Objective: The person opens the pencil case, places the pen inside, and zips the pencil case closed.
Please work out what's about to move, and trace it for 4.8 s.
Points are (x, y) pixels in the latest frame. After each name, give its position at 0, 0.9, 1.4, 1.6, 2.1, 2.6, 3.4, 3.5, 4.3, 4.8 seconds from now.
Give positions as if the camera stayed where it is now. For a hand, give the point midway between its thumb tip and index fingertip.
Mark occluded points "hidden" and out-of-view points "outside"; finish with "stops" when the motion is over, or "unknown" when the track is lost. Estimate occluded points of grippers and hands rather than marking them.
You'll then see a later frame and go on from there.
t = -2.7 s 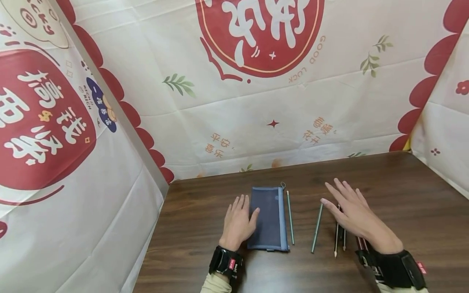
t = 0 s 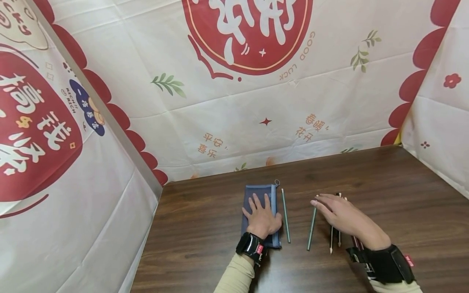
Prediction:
left hand: (280, 203) (275, 196) (272, 193) (271, 192) (267, 192) (264, 192) unknown
right hand: (321, 200) (319, 202) (318, 205) (318, 206) (321, 209) (319, 214) (318, 222) (317, 222) (315, 222) (314, 216)

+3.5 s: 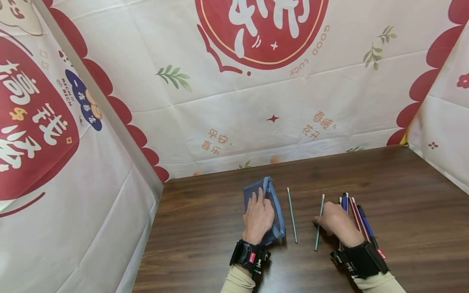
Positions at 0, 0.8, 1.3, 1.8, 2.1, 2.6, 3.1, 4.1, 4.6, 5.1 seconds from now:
blue mesh pencil case: hidden hidden (264, 212) (265, 212) (265, 212) (267, 212) (271, 213) stops
green pencil: (320, 222) (318, 222) (318, 218) (310, 208) (303, 203) (296, 200) (294, 197) (284, 205) (282, 208) (281, 209)
right hand: (326, 223) (324, 223) (323, 217) (315, 203) (308, 199) (303, 194) (302, 192) (291, 200) (289, 204) (287, 205)

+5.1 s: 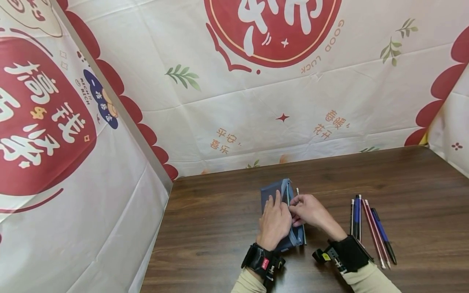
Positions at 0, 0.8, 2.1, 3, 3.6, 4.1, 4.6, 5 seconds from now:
right hand: (296, 206) (297, 205) (312, 205) (309, 212) (311, 213) stops

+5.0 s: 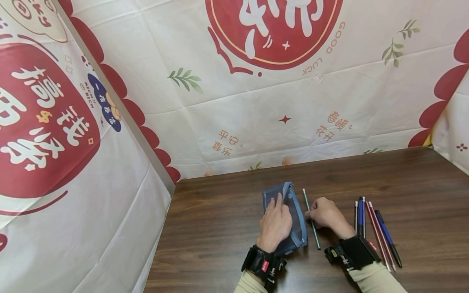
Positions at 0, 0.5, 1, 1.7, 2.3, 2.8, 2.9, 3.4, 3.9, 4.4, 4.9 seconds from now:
green pencil: (311, 219) (312, 216) (312, 212) (310, 208) (306, 215) (305, 218) (305, 218) (303, 215) stops
right hand: (317, 216) (318, 213) (318, 209) (316, 204) (311, 211) (309, 212) (309, 211) (308, 208) stops

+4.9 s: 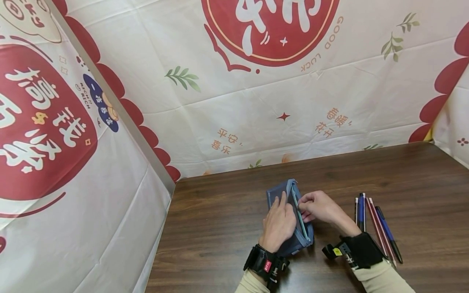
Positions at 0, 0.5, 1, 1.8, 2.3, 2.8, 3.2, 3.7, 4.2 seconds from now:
right hand: (306, 206) (304, 207) (304, 208) (305, 205) (319, 197) (335, 198) (346, 198) (363, 200) (368, 205)

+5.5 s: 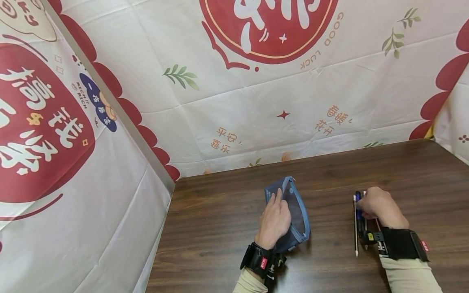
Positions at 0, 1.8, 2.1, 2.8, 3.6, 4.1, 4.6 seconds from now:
blue and black pen: (361, 219) hidden hidden (354, 209) (347, 205) (343, 203) (339, 203)

